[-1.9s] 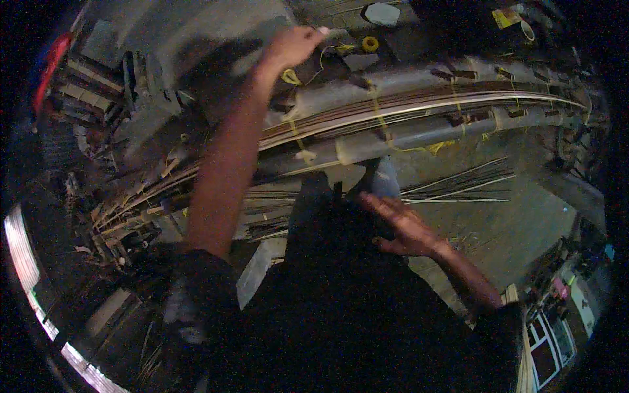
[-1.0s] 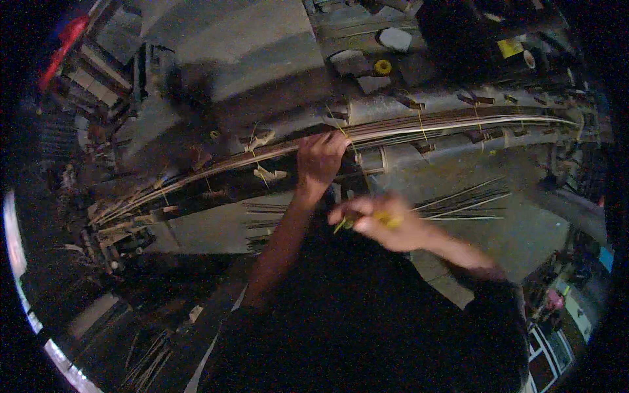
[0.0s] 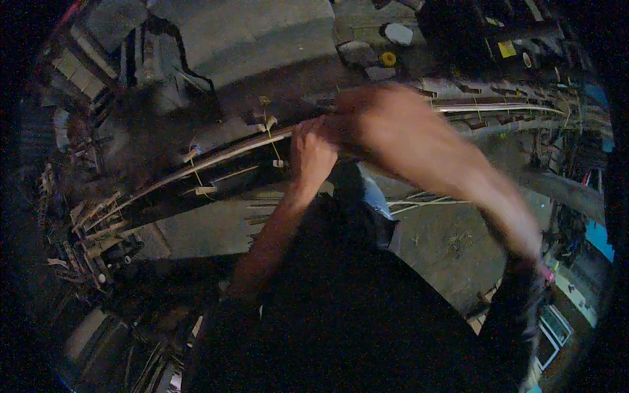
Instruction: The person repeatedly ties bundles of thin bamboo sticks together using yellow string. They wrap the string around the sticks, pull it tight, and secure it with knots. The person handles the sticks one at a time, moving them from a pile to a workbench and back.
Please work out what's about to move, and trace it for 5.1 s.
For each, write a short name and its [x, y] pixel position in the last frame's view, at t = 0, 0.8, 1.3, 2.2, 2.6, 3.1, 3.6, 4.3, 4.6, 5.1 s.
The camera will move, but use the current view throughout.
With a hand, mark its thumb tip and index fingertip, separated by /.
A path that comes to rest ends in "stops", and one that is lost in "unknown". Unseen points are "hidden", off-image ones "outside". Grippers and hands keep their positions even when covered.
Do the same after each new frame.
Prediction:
yellow string: [416, 111] [436, 112] [436, 112] [436, 112] hidden hidden hidden hidden hidden hidden
yellow string: [339, 123] [334, 121] [344, 122] [362, 126] [362, 126] [362, 126] hidden hidden hidden hidden
yellow string: [272, 140] [334, 120] [394, 104] [285, 140] [285, 140] [285, 140] hidden hidden hidden hidden
yellow string: [197, 172] [197, 172] [197, 172] [197, 163] [197, 160] [294, 154] [291, 124] [238, 155] hidden hidden
yellow string: hidden hidden [210, 162] [210, 162] [210, 162] [210, 162] [207, 166] [204, 173] [143, 168] [209, 167]
yellow string: hidden hidden hidden hidden hidden hidden hidden [146, 192] [146, 192] [135, 198]
left hand: [334, 132]/[333, 121] [350, 59]/[343, 70] [359, 146]/[355, 141] [239, 129]/[241, 118] [291, 132]/[286, 122] [281, 138]/[277, 134] [300, 68]/[289, 65] [204, 151]/[204, 144] [221, 157]/[219, 149] [195, 145]/[206, 151]
right hand: [349, 138]/[339, 128] [328, 203]/[332, 202] [417, 56]/[418, 83] [314, 207]/[315, 189] [217, 168]/[209, 146] [288, 204]/[279, 193] [302, 226]/[283, 194] [217, 206]/[218, 206] [140, 154]/[135, 136] [221, 222]/[218, 215]

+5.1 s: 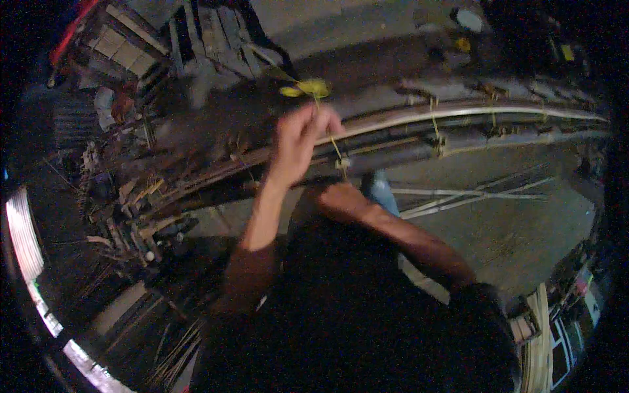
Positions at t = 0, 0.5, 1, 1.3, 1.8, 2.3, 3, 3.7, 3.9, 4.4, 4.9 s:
yellow string: [332, 140] [247, 170] [272, 158] [295, 147] [295, 147] hidden hidden hidden hidden hidden hidden
yellow string: [218, 181] [201, 190] [186, 199] [229, 211] [243, 155] [212, 177] [212, 177] [212, 177] [212, 177] hidden hidden
yellow string: hidden hidden [188, 188] [188, 188] [188, 188] [188, 188] [176, 153] [198, 179] [213, 161] [161, 197] [161, 197]
yellow string: hidden hidden hidden hidden hidden [163, 199] [163, 199] hidden hidden hidden [129, 241]
left hand: [330, 109]/[337, 119] [219, 74]/[229, 68] [257, 161]/[258, 150] [250, 158]/[249, 152] [245, 85]/[250, 103] [194, 166]/[191, 157] [220, 171]/[221, 166] [190, 115]/[196, 129] [202, 114]/[202, 120] [148, 191]/[152, 180] [186, 187]/[187, 183]
right hand: [324, 208]/[319, 200] [299, 249]/[294, 221] [185, 172]/[185, 154] [222, 178]/[217, 168] [278, 161]/[265, 151] [270, 275]/[273, 271] [162, 163]/[165, 155] [216, 226]/[210, 218] [217, 172]/[209, 162] [219, 194]/[230, 198] [126, 212]/[129, 204]

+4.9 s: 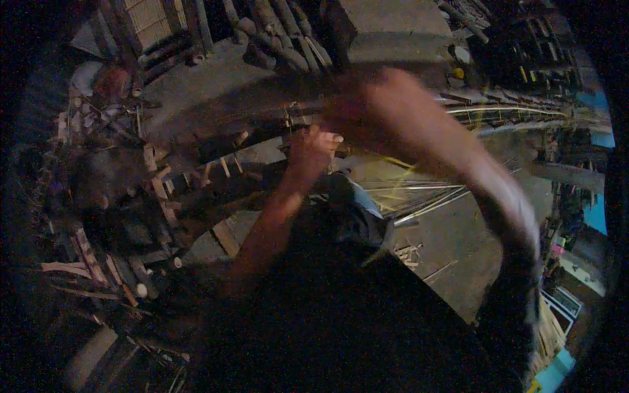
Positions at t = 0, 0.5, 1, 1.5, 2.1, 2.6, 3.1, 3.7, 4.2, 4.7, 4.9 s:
long thin bamboo strip: hidden hidden hidden hidden hidden hidden hidden [445, 196] [445, 196] [465, 194] [507, 200]
yellow string: [378, 167] [366, 190] [337, 136] [347, 129] [347, 129] [347, 129] hidden hidden hidden hidden hidden
yellow string: [306, 130] [306, 130] [306, 130] [300, 150] [307, 103] [277, 153] hidden hidden hidden hidden hidden
left hand: [336, 141]/[330, 138] [329, 139]/[331, 133] [334, 71]/[330, 83] [298, 139]/[292, 136] [295, 136]/[295, 134] [286, 70]/[284, 83] [256, 131]/[259, 114] [464, 84]/[456, 65] [515, 134]/[515, 126] [515, 142]/[519, 130] [496, 173]/[496, 161]
right hand: [336, 119]/[337, 111] [330, 150]/[330, 143] [329, 214]/[324, 201] [315, 204]/[310, 191] [280, 42]/[280, 38] [280, 236]/[284, 232] [360, 316]/[362, 306] [450, 207]/[451, 203] [436, 192]/[434, 194] [441, 198]/[439, 201] [478, 211]/[475, 212]

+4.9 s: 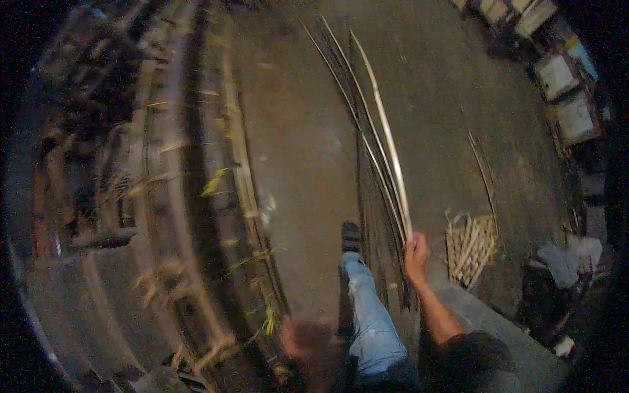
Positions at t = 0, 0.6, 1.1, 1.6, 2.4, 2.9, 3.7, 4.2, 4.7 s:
long thin bamboo strip: [387, 133] [144, 390] [163, 346] [40, 151] outside [143, 14] [158, 3] [170, 29] [175, 28]
left hand: [335, 333]/[312, 312] outside outside outside outside outside outside/[167, 2] [173, 3]/[171, 6] [187, 0]/[184, 4]
right hand: [410, 240]/[411, 240] outside [412, 325]/[416, 322] [330, 216]/[335, 209] [367, 85]/[374, 90] outside outside outside outside

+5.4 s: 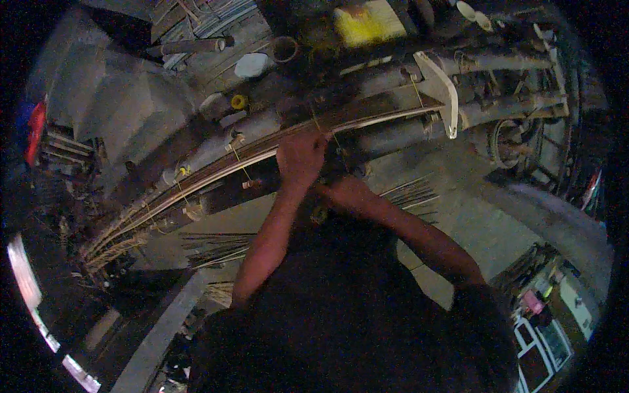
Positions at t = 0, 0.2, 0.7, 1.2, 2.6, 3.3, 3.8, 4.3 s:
long thin bamboo strip: [236, 167] [221, 168] [221, 168] [300, 144] [222, 171] [217, 173] [238, 168] [238, 168]
yellow string: [332, 142] [326, 120] [328, 123] stops
yellow string: [417, 93] [417, 93] [417, 93] [379, 93] [422, 97] hidden hidden hidden
yellow string: [241, 162] [241, 162] [241, 162] [241, 162] [241, 162] [209, 153] [246, 159] [241, 165]
left hand: [325, 127]/[322, 128] [328, 62]/[332, 67] [375, 87]/[362, 83] [411, 119]/[406, 110] [218, 111]/[220, 107] [248, 164]/[249, 160] [234, 83]/[243, 92] [174, 186]/[176, 177]
right hand: [316, 197]/[311, 187] [317, 199]/[311, 192] [418, 181]/[417, 174] [369, 53]/[352, 44] [282, 212]/[285, 200] [212, 139]/[210, 128] [267, 228]/[258, 212] [213, 229]/[218, 220]

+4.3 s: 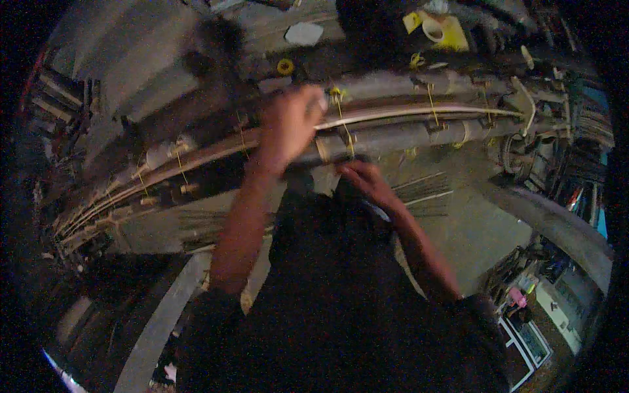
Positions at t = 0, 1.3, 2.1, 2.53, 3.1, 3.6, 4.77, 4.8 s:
long thin bamboo strip: [329, 125] [329, 125] [225, 151] [216, 157] [233, 151] [213, 162] [184, 169] [184, 169]
yellow string: hidden hidden hidden [184, 170] [184, 170] [197, 246] [208, 167] [203, 168]
yellow string: [343, 123] [333, 113] [335, 117] stops
yellow string: [244, 142] hidden [165, 177] [276, 246] [246, 134] [243, 146] stops
left hand: [325, 106]/[320, 98] [310, 51]/[305, 53] [253, 152]/[248, 145] [247, 153]/[243, 148] [229, 53]/[235, 50] [181, 168]/[184, 161] [165, 91]/[170, 90] [155, 96]/[160, 94]
right hand: [347, 177]/[347, 168] [355, 145]/[357, 130] [161, 146]/[179, 128] [230, 177]/[227, 170] [263, 216]/[246, 201] [173, 224]/[172, 211] [195, 251]/[185, 231] [191, 249]/[184, 229]

